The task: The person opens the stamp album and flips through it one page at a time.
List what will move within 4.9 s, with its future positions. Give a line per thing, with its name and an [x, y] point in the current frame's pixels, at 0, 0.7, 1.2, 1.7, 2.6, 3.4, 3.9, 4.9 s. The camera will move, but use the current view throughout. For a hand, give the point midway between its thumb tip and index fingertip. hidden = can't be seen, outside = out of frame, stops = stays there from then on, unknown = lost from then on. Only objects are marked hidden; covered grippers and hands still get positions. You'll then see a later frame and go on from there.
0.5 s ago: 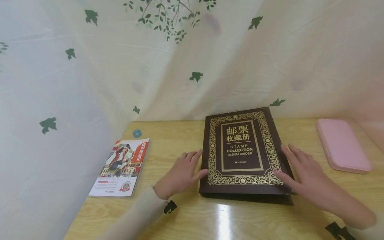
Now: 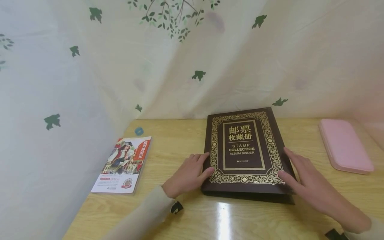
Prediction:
dark brown stamp album binder: [246, 153] [255, 151] [264, 152] [258, 157] [248, 163] [229, 158] stops
left hand: [212, 160] [221, 161] [228, 159] [238, 136] [208, 143] [152, 156] [171, 169] [175, 174]
right hand: [282, 159] [301, 154] [306, 145] [273, 146] [237, 164] [276, 183] [277, 181] [276, 176]

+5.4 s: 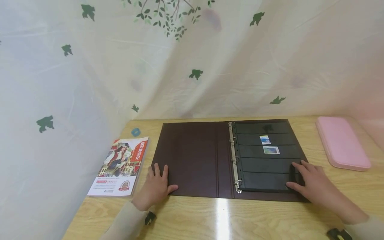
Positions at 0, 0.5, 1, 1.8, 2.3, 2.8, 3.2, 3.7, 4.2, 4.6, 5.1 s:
right hand: [290, 173] [292, 171] [293, 168] [296, 166] [292, 162] [292, 158] [294, 152] [287, 143] [266, 138] [251, 140] [236, 153]

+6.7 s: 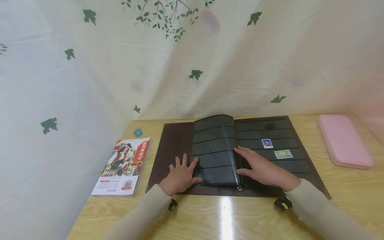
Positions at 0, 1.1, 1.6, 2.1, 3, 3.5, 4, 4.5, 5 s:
left hand: [201, 168] [190, 172] stops
right hand: [236, 159] [229, 161] [234, 157] [266, 157] [298, 171] [297, 171] [298, 164] [291, 160] [280, 152]

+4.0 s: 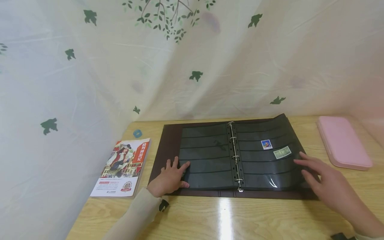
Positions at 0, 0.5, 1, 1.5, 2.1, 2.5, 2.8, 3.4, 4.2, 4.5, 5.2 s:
right hand: [298, 165] [292, 161] [281, 152] [268, 143] [262, 128] [254, 131] [249, 137] [234, 151] [225, 169] [225, 171] [233, 158]

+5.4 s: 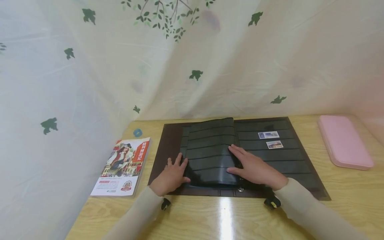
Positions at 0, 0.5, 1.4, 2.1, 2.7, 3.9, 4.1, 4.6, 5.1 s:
right hand: [229, 158] [230, 158] [279, 159] [292, 161] [296, 160] [297, 156] [295, 156] [285, 154] [277, 152]

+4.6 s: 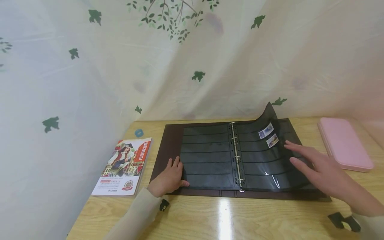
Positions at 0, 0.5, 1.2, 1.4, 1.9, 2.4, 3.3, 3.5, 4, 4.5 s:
left hand: [186, 173] [186, 173] [187, 173] [187, 173] [187, 173] [186, 173] [182, 157] [188, 156] [196, 168] [196, 168]
right hand: [287, 152] [279, 150] [276, 134] [271, 133] [257, 138] [244, 148] [231, 169] [230, 171] [234, 166] [236, 161]

